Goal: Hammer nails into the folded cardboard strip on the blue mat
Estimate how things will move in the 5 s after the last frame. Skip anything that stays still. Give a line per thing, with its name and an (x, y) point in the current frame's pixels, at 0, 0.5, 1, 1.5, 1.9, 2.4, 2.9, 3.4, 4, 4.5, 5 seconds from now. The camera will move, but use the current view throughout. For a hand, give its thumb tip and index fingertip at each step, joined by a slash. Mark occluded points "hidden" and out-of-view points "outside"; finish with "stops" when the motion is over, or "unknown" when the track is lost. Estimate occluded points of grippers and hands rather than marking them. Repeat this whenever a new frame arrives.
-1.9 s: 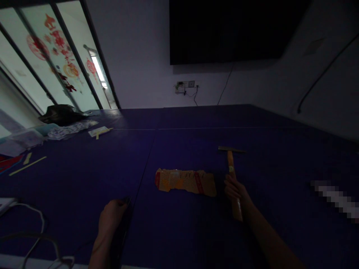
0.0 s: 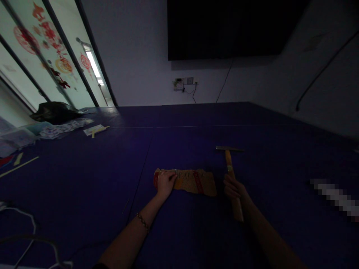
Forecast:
wooden-handled hammer: (231, 173) (230, 172) (230, 172) (221, 173) (191, 190) (190, 190) (188, 194) (218, 173) (233, 174) stops
left hand: (176, 176)/(177, 175) (176, 177)/(178, 176) (177, 177)/(179, 177) (177, 177)/(178, 178) (177, 178)/(179, 178) (176, 178)/(179, 178) (176, 179)/(178, 178) (176, 178)/(179, 178) (176, 179)/(178, 177) (153, 181)/(156, 179) (125, 208)/(128, 209)
right hand: (227, 178)/(231, 185) (226, 178)/(230, 184) (226, 178)/(230, 185) (218, 183)/(221, 189) (188, 208)/(194, 214) (188, 208)/(191, 214) (187, 210)/(190, 216) (215, 188)/(217, 192) (228, 181)/(230, 184) (229, 180)/(233, 187) (228, 181)/(234, 189)

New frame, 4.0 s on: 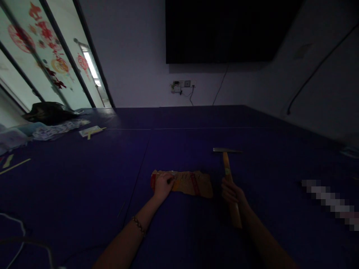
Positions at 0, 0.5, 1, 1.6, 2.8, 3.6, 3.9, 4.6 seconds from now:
small metal nail: hidden hidden hidden (125, 201) (169, 176) stops
left hand: (173, 181)/(175, 179) (150, 183)/(153, 181) (121, 211)/(124, 212) (124, 208)/(125, 210) (168, 178)/(169, 178) (168, 180)/(170, 181) stops
right hand: (224, 182)/(225, 185) (224, 182)/(228, 188) (223, 182)/(230, 190) stops

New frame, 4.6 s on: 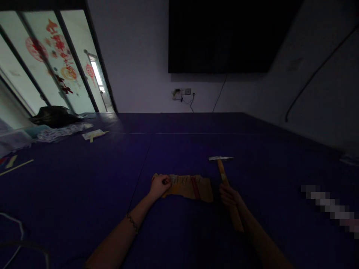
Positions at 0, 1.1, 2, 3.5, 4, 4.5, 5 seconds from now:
wooden-handled hammer: (225, 182) (225, 183) (223, 183) (183, 199) stops
right hand: (220, 187)/(228, 196) (217, 184)/(224, 196) (217, 186)/(223, 193) (179, 210)/(185, 217) (177, 208)/(182, 217) stops

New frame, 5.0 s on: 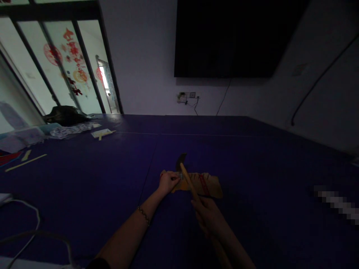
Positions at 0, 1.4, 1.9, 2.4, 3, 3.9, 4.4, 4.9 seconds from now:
wooden-handled hammer: (194, 192) (192, 195) (193, 196) (221, 171) (227, 177) (230, 177) (232, 194) (228, 200)
left hand: (179, 179)/(180, 181) (178, 179)/(179, 181) (178, 180)/(179, 181) (181, 181)/(180, 174) (195, 185)/(194, 181) (208, 176)/(208, 175) stops
right hand: (189, 200)/(194, 209) (188, 204)/(193, 213) (189, 204)/(194, 214) (218, 180)/(219, 186) (224, 180)/(223, 185) (227, 179)/(225, 185) (228, 200)/(231, 211) (224, 210)/(229, 224)

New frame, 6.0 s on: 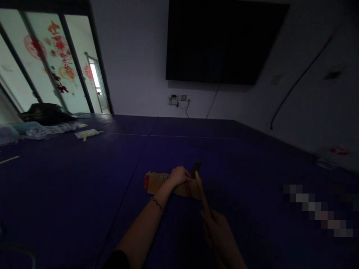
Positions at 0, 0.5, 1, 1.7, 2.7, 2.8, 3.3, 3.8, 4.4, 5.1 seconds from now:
wooden-handled hammer: (204, 200) (205, 198) (202, 197) (200, 198) (198, 200) (198, 199) (197, 198) (195, 198) (193, 199) (192, 198)
left hand: (191, 180)/(190, 179) (185, 179)/(186, 178) (187, 180)/(187, 178) (187, 180)/(186, 179) (182, 181)/(183, 179) (181, 180)/(182, 179) (182, 180)/(182, 179) (181, 181)/(182, 180) (180, 182)/(180, 179) (177, 180)/(179, 179)
right hand: (200, 210)/(203, 222) (201, 210)/(204, 222) (198, 209)/(202, 221) (196, 210)/(199, 221) (194, 211)/(197, 222) (194, 211)/(197, 222) (192, 210)/(196, 222) (191, 209)/(194, 221) (188, 211)/(192, 222) (187, 209)/(191, 221)

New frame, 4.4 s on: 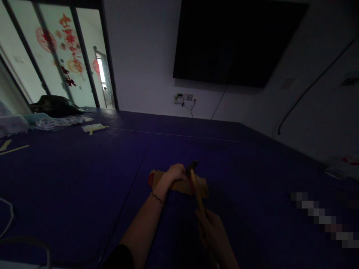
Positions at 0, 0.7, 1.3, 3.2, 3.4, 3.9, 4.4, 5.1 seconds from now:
wooden-handled hammer: (199, 199) (199, 197) (196, 197) (199, 198) (197, 197) (193, 197) (191, 195) (195, 195)
right hand: (194, 209)/(197, 221) (193, 208)/(197, 220) (192, 208)/(195, 220) (194, 210)/(198, 221) (192, 208)/(197, 220) (188, 207)/(191, 218) (186, 207)/(189, 217) (190, 207)/(192, 218)

